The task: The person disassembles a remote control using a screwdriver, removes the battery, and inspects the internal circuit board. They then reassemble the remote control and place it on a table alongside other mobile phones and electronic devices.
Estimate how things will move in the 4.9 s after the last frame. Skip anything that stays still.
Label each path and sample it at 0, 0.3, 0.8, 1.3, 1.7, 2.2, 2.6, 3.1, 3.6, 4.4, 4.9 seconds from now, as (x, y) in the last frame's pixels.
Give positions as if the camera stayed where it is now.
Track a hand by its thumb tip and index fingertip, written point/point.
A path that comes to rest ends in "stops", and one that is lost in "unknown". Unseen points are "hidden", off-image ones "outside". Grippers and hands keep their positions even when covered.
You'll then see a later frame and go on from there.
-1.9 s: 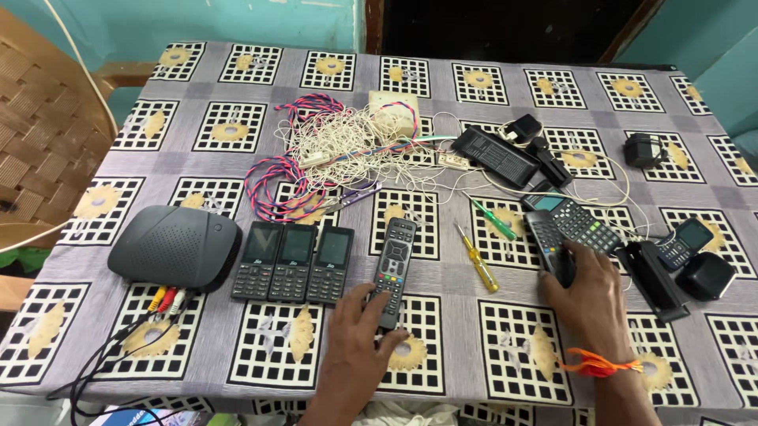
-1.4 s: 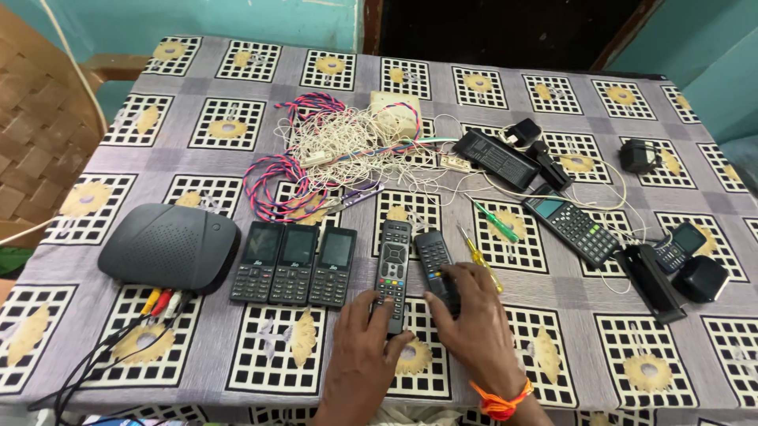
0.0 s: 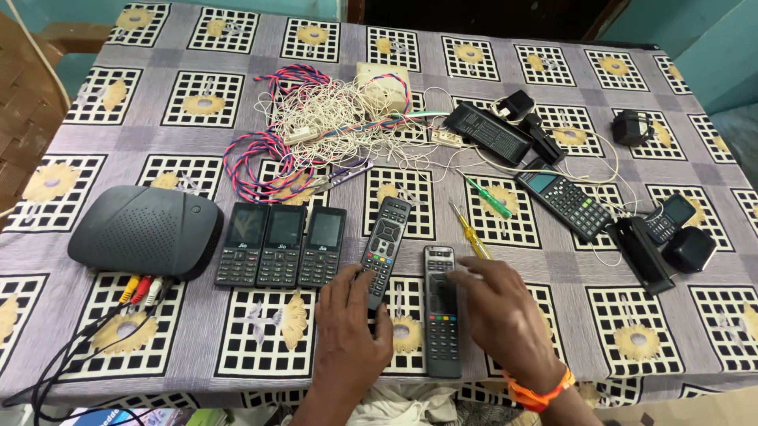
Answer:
black remote control: (383, 251) (383, 251) (375, 256) (365, 252) (355, 245) (357, 246) (353, 246) (359, 240) (340, 238) (405, 227) (373, 250)
black remote control: (441, 311) (441, 308) (407, 270) (398, 256) (388, 247) (388, 247) (384, 249) (393, 243) (372, 247) (436, 234) (406, 257)
left hand: (382, 308)/(367, 273) (383, 313)/(367, 274) (385, 324)/(369, 277) (379, 317)/(373, 278) (375, 310)/(370, 274) (369, 316)/(373, 277) (378, 309)/(372, 273) (382, 307)/(378, 270) (367, 296)/(363, 271) (424, 307)/(426, 261) (407, 323)/(401, 282)
right hand: (462, 291)/(453, 270) (420, 373)/(436, 294) (415, 341)/(404, 264) (407, 323)/(400, 261) (397, 315)/(392, 260) (398, 313)/(394, 267) (397, 315)/(396, 280) (404, 316)/(403, 280) (448, 306)/(446, 274) (718, 231)/(723, 234) unknown

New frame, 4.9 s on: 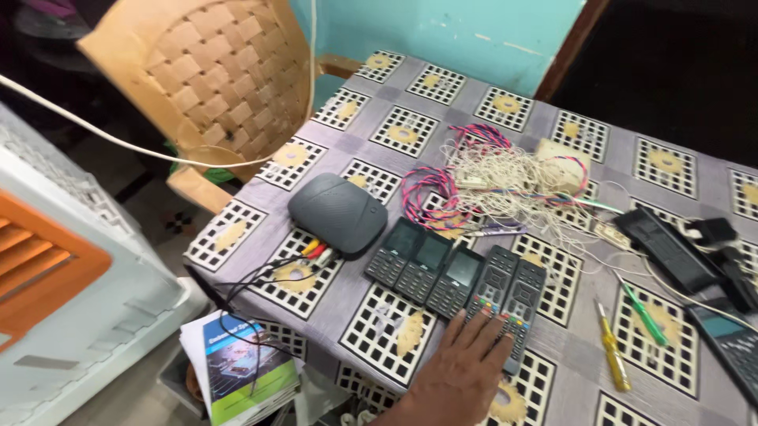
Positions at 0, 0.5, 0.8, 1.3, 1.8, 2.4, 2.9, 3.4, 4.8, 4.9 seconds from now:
black remote control: (488, 296) (473, 291) (482, 291) (478, 291) (495, 306) (502, 304) (502, 304) (502, 310) (518, 311) (516, 308)
black remote control: (519, 315) (503, 308) (513, 308) (510, 307) (526, 326) (532, 324) (532, 324) (536, 327) (552, 325) (549, 322)
small dark blue keypad phone: hidden hidden (564, 363) (536, 360) (562, 384) (471, 337) (458, 323) (451, 314) (468, 300) (468, 298)
left hand: (497, 376)/(505, 336) (483, 372)/(491, 330) (490, 373)/(499, 329) (489, 372)/(495, 328) (494, 385)/(512, 349) (449, 318)/(458, 295) (450, 320)/(453, 297) (448, 320)/(450, 292) (472, 339)/(463, 304) (468, 334)/(462, 302)

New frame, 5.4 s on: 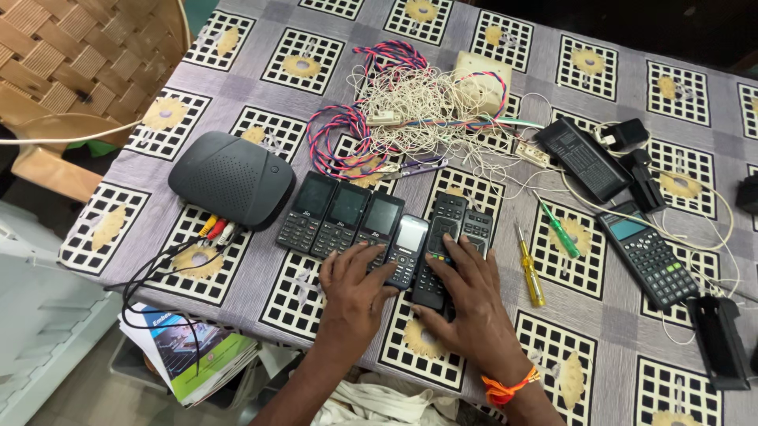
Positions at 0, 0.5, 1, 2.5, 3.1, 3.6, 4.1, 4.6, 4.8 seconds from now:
black calculator cover: (582, 160) (582, 160) (582, 160) (588, 194) (486, 336) (471, 344) (511, 331) (554, 299) (550, 296)
yellow screwdriver: (529, 267) (529, 267) (529, 267) (529, 267) (529, 267) (527, 254) (581, 293) (642, 336) hidden
green screwdriver: (558, 227) (558, 227) (558, 227) (558, 227) (558, 227) (551, 225) (597, 294) (652, 336) hidden
left hand: (392, 290)/(393, 267) (407, 308)/(420, 272) (415, 311)/(433, 283) (403, 312)/(415, 300) (493, 400)/(492, 365) (470, 371)/(469, 366) (523, 352)/(524, 344) (567, 336)/(566, 275) (551, 358)/(548, 296)
right hand: (416, 313)/(430, 259) (430, 328)/(452, 260) (447, 330)/(469, 265) (629, 232)/(631, 231) (539, 389)/(537, 386) (537, 275)/(547, 248) (618, 337)/(615, 323) (680, 351)/(695, 340) (674, 305)/(709, 287)

